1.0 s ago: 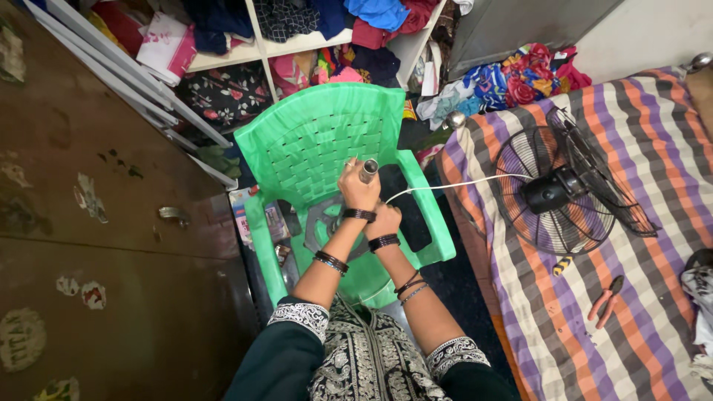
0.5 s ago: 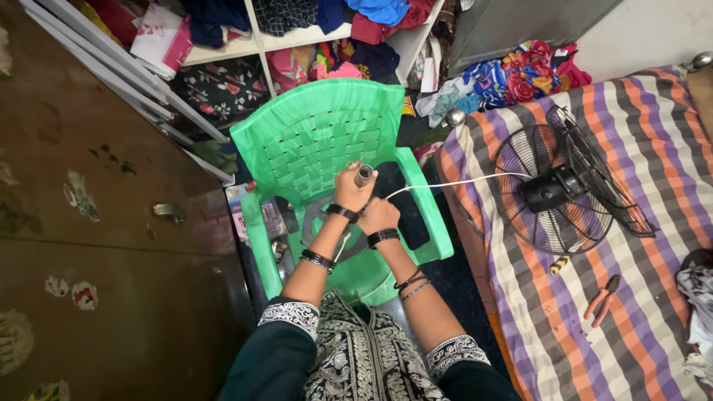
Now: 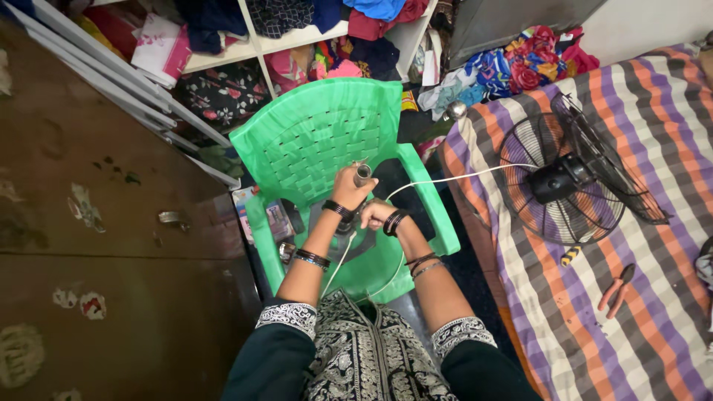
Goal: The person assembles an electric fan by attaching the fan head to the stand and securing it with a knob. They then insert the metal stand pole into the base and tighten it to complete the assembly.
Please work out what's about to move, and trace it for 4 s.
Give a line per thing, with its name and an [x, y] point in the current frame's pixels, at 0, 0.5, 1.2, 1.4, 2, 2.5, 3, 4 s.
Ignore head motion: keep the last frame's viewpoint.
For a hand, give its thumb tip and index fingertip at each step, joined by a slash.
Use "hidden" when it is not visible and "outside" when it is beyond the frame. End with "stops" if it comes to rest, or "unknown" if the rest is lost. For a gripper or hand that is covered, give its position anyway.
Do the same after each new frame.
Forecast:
right hand: [364, 223]/[373, 218] [359, 218]/[366, 220] [357, 209]/[371, 211] [359, 209]/[369, 212] [360, 213]/[364, 213] stops

